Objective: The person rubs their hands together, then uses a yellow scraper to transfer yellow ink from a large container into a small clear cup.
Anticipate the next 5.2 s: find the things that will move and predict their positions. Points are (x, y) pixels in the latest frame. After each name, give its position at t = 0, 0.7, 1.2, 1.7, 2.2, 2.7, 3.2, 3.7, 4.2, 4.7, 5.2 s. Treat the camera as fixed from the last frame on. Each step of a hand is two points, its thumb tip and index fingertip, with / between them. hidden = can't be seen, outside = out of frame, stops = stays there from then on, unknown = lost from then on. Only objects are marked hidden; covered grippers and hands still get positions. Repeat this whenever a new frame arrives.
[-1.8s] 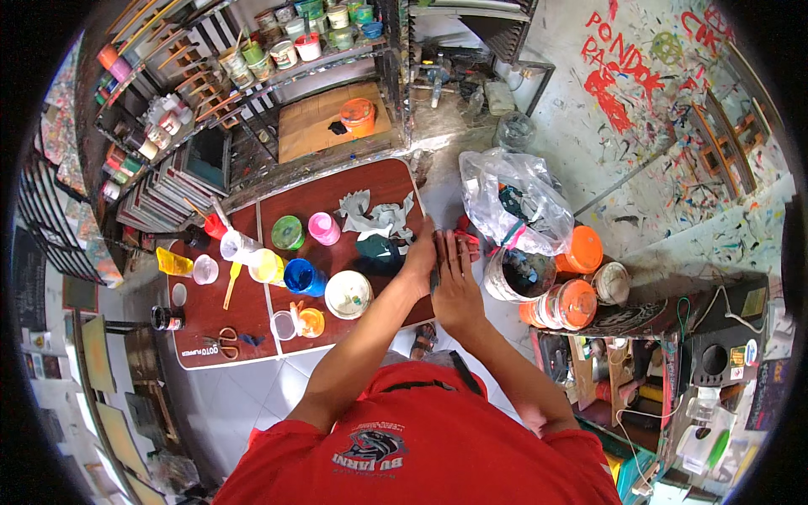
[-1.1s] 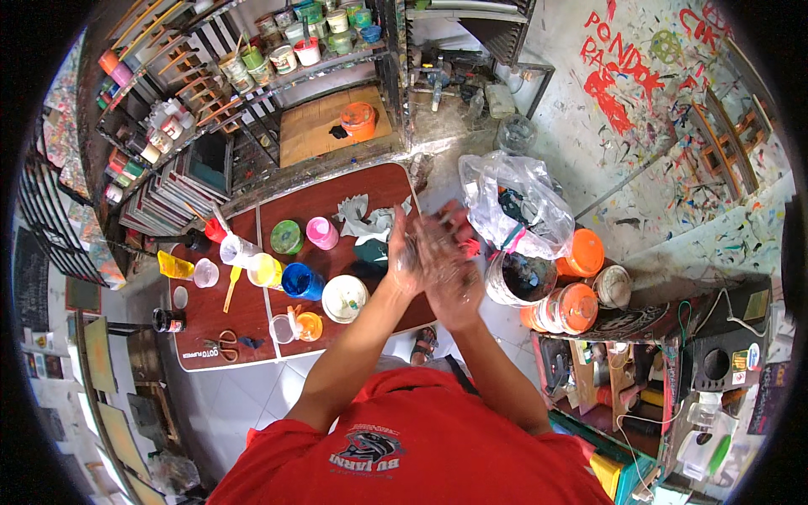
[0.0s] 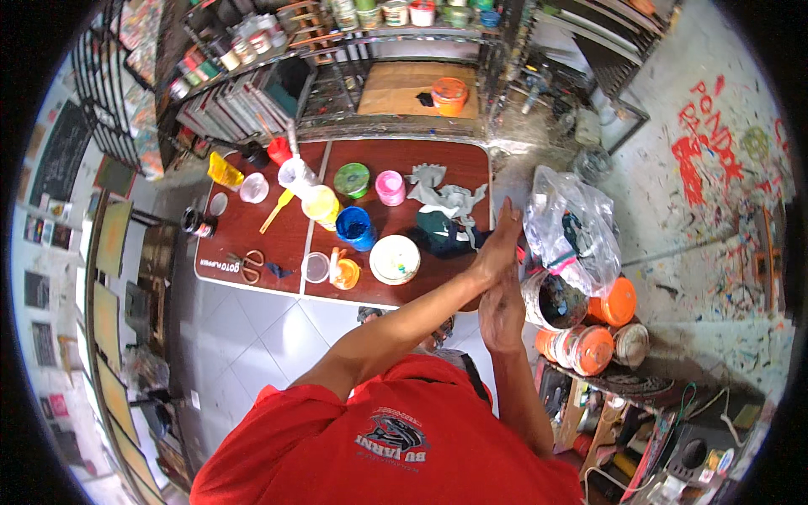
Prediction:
orange spray bottle: (343, 271) (343, 271) (350, 267) (300, 318) (299, 307) (332, 283) (343, 270) stops
left hand: (514, 215)/(510, 202) (372, 249)/(365, 223) (231, 261)/(271, 251) (263, 254)/(285, 253) (265, 260)/(274, 261) (252, 260)/(260, 256) (237, 245)/(256, 236) (247, 239)/(267, 223) (261, 224)/(297, 205) (451, 269)/(456, 259) (468, 215)/(462, 208)
right hand: (515, 275)/(508, 248) (409, 272)/(381, 265) (337, 270)/(354, 249) (278, 302)/(280, 285) (288, 311)/(288, 296) (325, 276)/(332, 262) (339, 296)/(361, 284) (261, 250)/(262, 232) (305, 231)/(277, 209) (424, 275)/(447, 249) (532, 285)/(544, 270)

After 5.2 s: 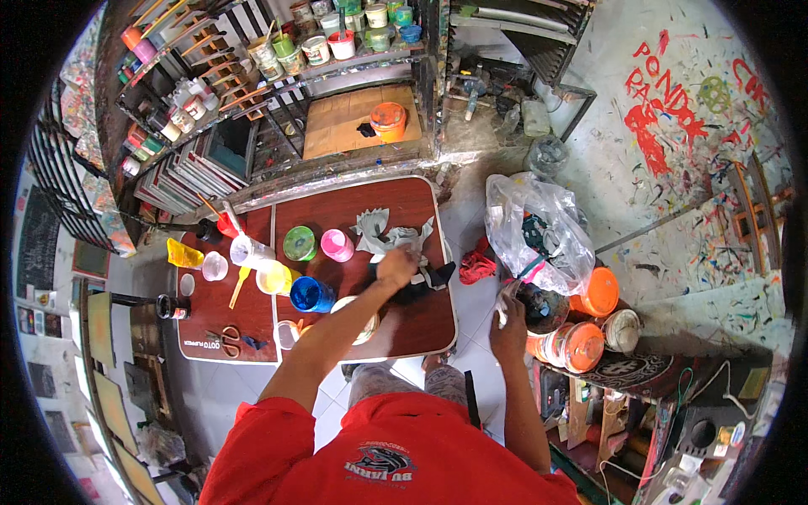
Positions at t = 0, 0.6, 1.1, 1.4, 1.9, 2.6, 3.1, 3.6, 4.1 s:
small grey rag: (372, 225) (372, 225) (373, 223) (369, 217) (344, 163) (380, 190) (466, 270) (458, 306) hidden
large grey rag: (404, 237) (404, 237) (404, 237) (404, 237) (404, 237) (382, 239) (392, 240) stops
left hand: (417, 254)/(411, 246) (413, 239)/(404, 239) (381, 227)/(375, 236) (369, 219)/(366, 226) (333, 156)/(343, 168) (351, 163)/(349, 160) (423, 252)/(444, 256) (435, 260)/(470, 269) (371, 294)/(442, 281)
right hand: (495, 314)/(505, 296) (515, 354)/(523, 343) (467, 309)/(472, 296) (421, 277)/(427, 259) (391, 268)/(397, 267) (396, 231)/(381, 231) (471, 261)/(466, 268) (457, 300)/(457, 294) (420, 316)/(432, 306)

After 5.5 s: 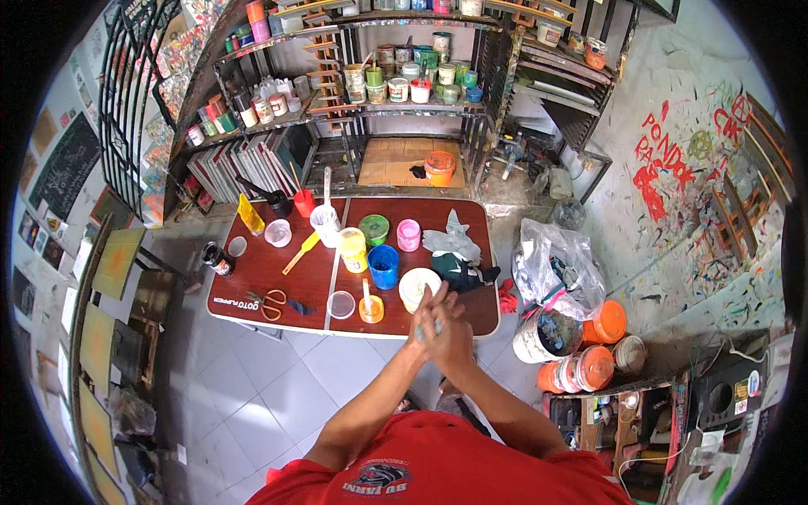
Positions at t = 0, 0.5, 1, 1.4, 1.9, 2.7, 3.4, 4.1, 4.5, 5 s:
small grey rag: (437, 326) (432, 316) (447, 313) (450, 315) hidden hidden (471, 332) (446, 328) (436, 317) (436, 336)
left hand: (418, 286)/(445, 287) (433, 304)/(401, 277) (457, 307)/(417, 276) (457, 336)/(454, 299) (477, 344)/(490, 309) (459, 368)/(473, 351) (468, 342)/(466, 331) (443, 320)/(453, 321) (430, 307)/(444, 304) (428, 298)/(442, 311)
right hand: (420, 313)/(430, 314) (436, 310)/(445, 313) (453, 297)/(463, 301) (440, 320)/(446, 308) (450, 299)/(463, 299) (423, 342)/(429, 339) (474, 321)/(471, 313) (459, 297)/(486, 282) (440, 312)/(437, 288) (437, 320)/(451, 279)

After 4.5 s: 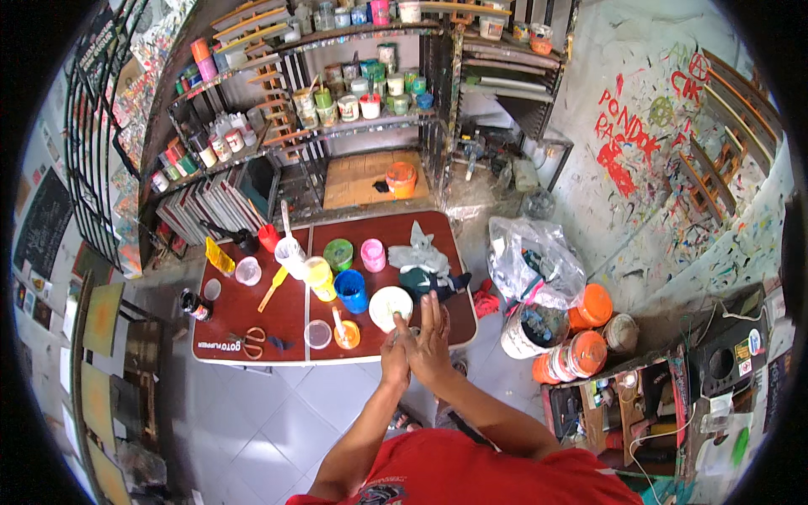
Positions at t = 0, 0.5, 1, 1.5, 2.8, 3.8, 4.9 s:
small grey rag: (407, 336) (410, 355) hidden hidden (424, 363) (363, 368) (412, 352)
left hand: (398, 327)/(412, 322) (394, 319)/(411, 329) (395, 332)/(404, 317) (427, 326)/(424, 338) (439, 356)/(427, 365) (357, 344)/(362, 361) (411, 309)/(417, 325)
right hand: (406, 332)/(397, 311) (404, 341)/(410, 300) (410, 358)/(398, 333) (436, 380)/(426, 355) (416, 397)/(410, 390) (481, 380)/(471, 365) (410, 372)/(398, 348)

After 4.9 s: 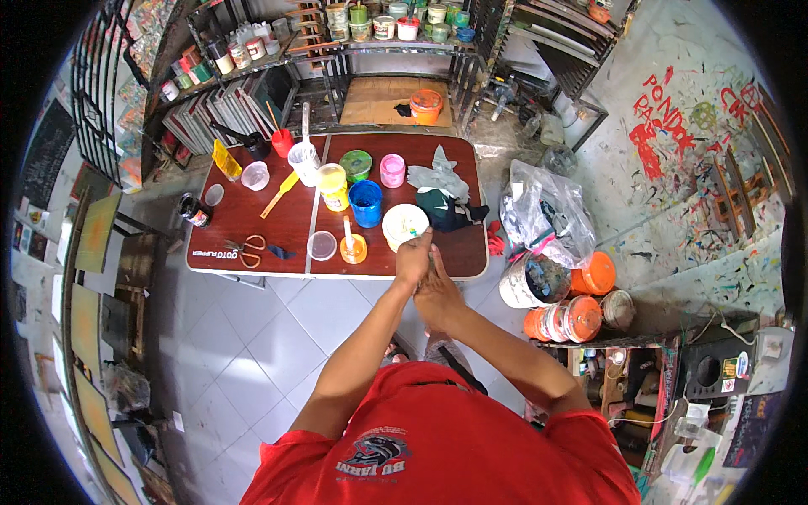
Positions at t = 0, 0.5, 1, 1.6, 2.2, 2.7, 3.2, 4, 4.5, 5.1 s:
small grey rag: (423, 275) (432, 240) (429, 230) hidden hidden (413, 244) (420, 258) (436, 287) (433, 287) (381, 298)
left hand: (430, 228)/(432, 248) (421, 216)/(447, 218) (411, 208)/(425, 207) (433, 222)/(429, 179) (449, 240)/(448, 199) (394, 206)/(426, 235) (459, 337)/(481, 302) (409, 257)/(447, 243) (389, 214)/(412, 268) (373, 215)/(391, 228)
right hand: (418, 296)/(410, 268) (439, 258)/(444, 207) (504, 224)/(453, 210) (481, 232)/(430, 217) (474, 231)/(418, 229) (431, 238)/(379, 256) (432, 253)/(412, 261) (423, 267)/(500, 196) (399, 300)/(471, 208) (443, 267)/(545, 167)

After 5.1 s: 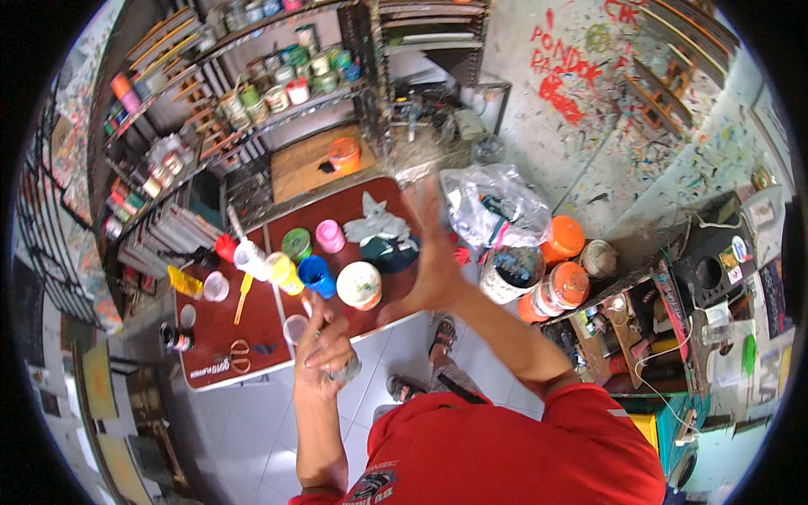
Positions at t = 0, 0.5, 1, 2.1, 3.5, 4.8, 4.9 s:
small grey rag: (342, 369) (374, 360) (358, 313) (431, 294) hidden hidden hidden
left hand: (309, 301)/(323, 309) (353, 300)/(363, 293) (294, 324)/(352, 284) (355, 314)/(408, 287) (313, 407)/(308, 416) (249, 334)/(244, 334) (257, 316)/(250, 314)
right hand: (383, 322)/(433, 193) (380, 276)/(409, 207) (350, 316)/(341, 296) (436, 273)/(411, 268) (429, 285)/(437, 285) (388, 272)/(395, 265) (397, 268)/(405, 262)

